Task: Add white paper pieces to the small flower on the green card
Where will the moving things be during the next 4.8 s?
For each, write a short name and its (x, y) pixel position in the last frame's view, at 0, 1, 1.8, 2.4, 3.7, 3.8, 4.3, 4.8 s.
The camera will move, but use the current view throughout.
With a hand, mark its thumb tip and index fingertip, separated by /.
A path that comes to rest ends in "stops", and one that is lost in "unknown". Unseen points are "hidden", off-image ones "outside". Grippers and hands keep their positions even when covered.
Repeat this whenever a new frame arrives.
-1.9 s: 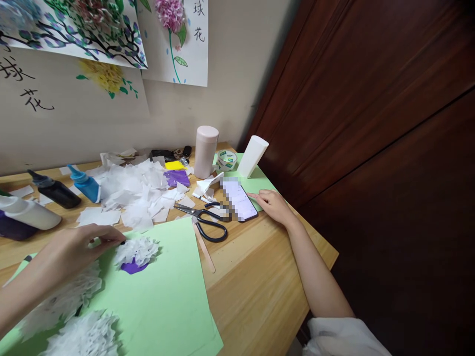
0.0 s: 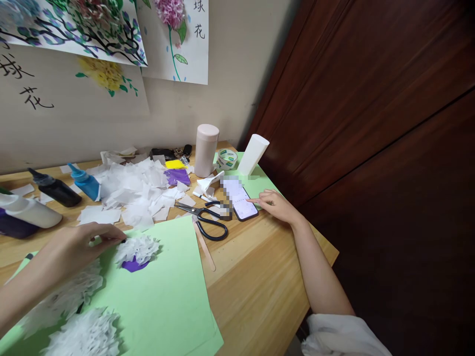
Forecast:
right hand: (255, 200)/(250, 208) (254, 204)/(254, 216) (245, 201)/(237, 203) (252, 208)/(249, 218) (251, 207)/(244, 213) (252, 200)/(241, 200) (254, 195)/(243, 198) (251, 206)/(251, 214)

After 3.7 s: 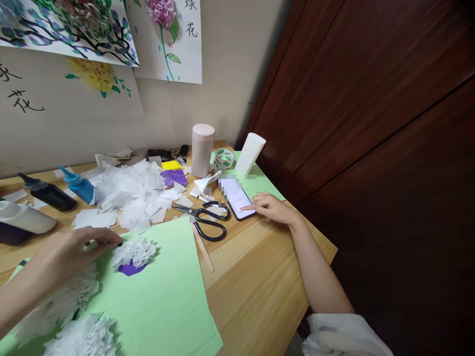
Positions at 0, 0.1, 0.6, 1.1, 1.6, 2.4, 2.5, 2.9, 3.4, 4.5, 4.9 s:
right hand: (249, 206)/(242, 212) (250, 199)/(239, 200) (251, 195)/(241, 197) (249, 205)/(249, 213) (257, 199)/(256, 207) (245, 202)/(239, 205) (247, 198)/(244, 203) (262, 199)/(260, 207) (262, 201)/(259, 208) (260, 193)/(249, 196) (261, 191)/(249, 191)

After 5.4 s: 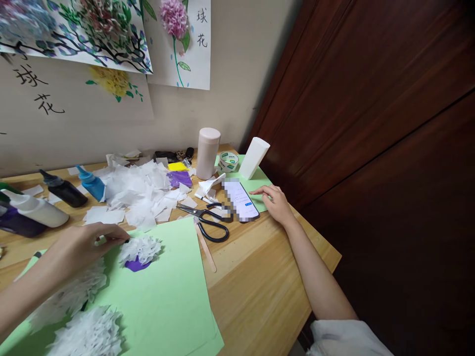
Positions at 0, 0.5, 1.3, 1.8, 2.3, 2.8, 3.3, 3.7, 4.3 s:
right hand: (263, 194)/(252, 195) (244, 199)/(243, 183) (251, 195)/(244, 199) (253, 197)/(242, 198) (256, 194)/(249, 202) (257, 194)/(252, 204) (248, 200)/(239, 195) (251, 201)/(240, 198) (247, 199)/(237, 195)

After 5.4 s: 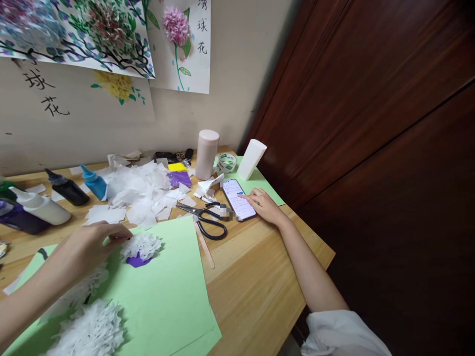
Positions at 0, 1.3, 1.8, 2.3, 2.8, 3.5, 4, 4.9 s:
right hand: (247, 198)/(238, 194) (247, 198)/(238, 195) (248, 197)/(238, 195) (248, 198)/(238, 197) (247, 199)/(237, 198) (242, 204)/(233, 203) (243, 202)/(233, 201) (243, 200)/(233, 193)

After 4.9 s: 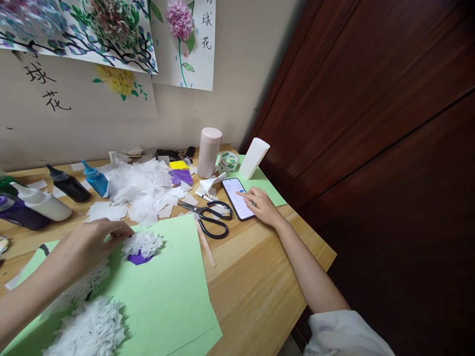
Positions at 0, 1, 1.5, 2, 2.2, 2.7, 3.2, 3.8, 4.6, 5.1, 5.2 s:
right hand: (245, 200)/(235, 192) (249, 199)/(238, 197) (253, 195)/(242, 192) (254, 195)/(245, 199) (252, 198)/(244, 203) (250, 199)/(244, 205) (251, 201)/(251, 211) (253, 196)/(242, 196) (247, 200)/(236, 195) (249, 204)/(249, 188) (249, 210)/(248, 190)

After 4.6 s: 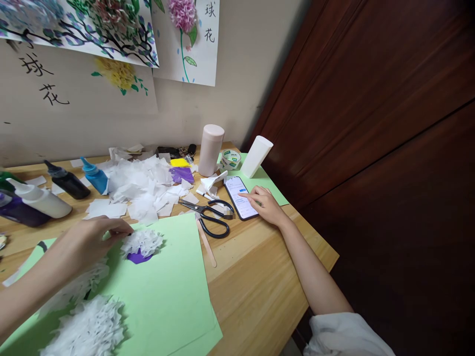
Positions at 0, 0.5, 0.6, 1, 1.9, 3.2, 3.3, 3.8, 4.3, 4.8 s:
right hand: (248, 199)/(238, 194) (251, 203)/(250, 187) (250, 210)/(249, 189) (249, 216)/(247, 193) (249, 199)/(241, 190) (243, 201)/(248, 185) (241, 199)/(247, 185) (249, 190)/(240, 186) (242, 191)/(233, 184) (248, 190)/(246, 180)

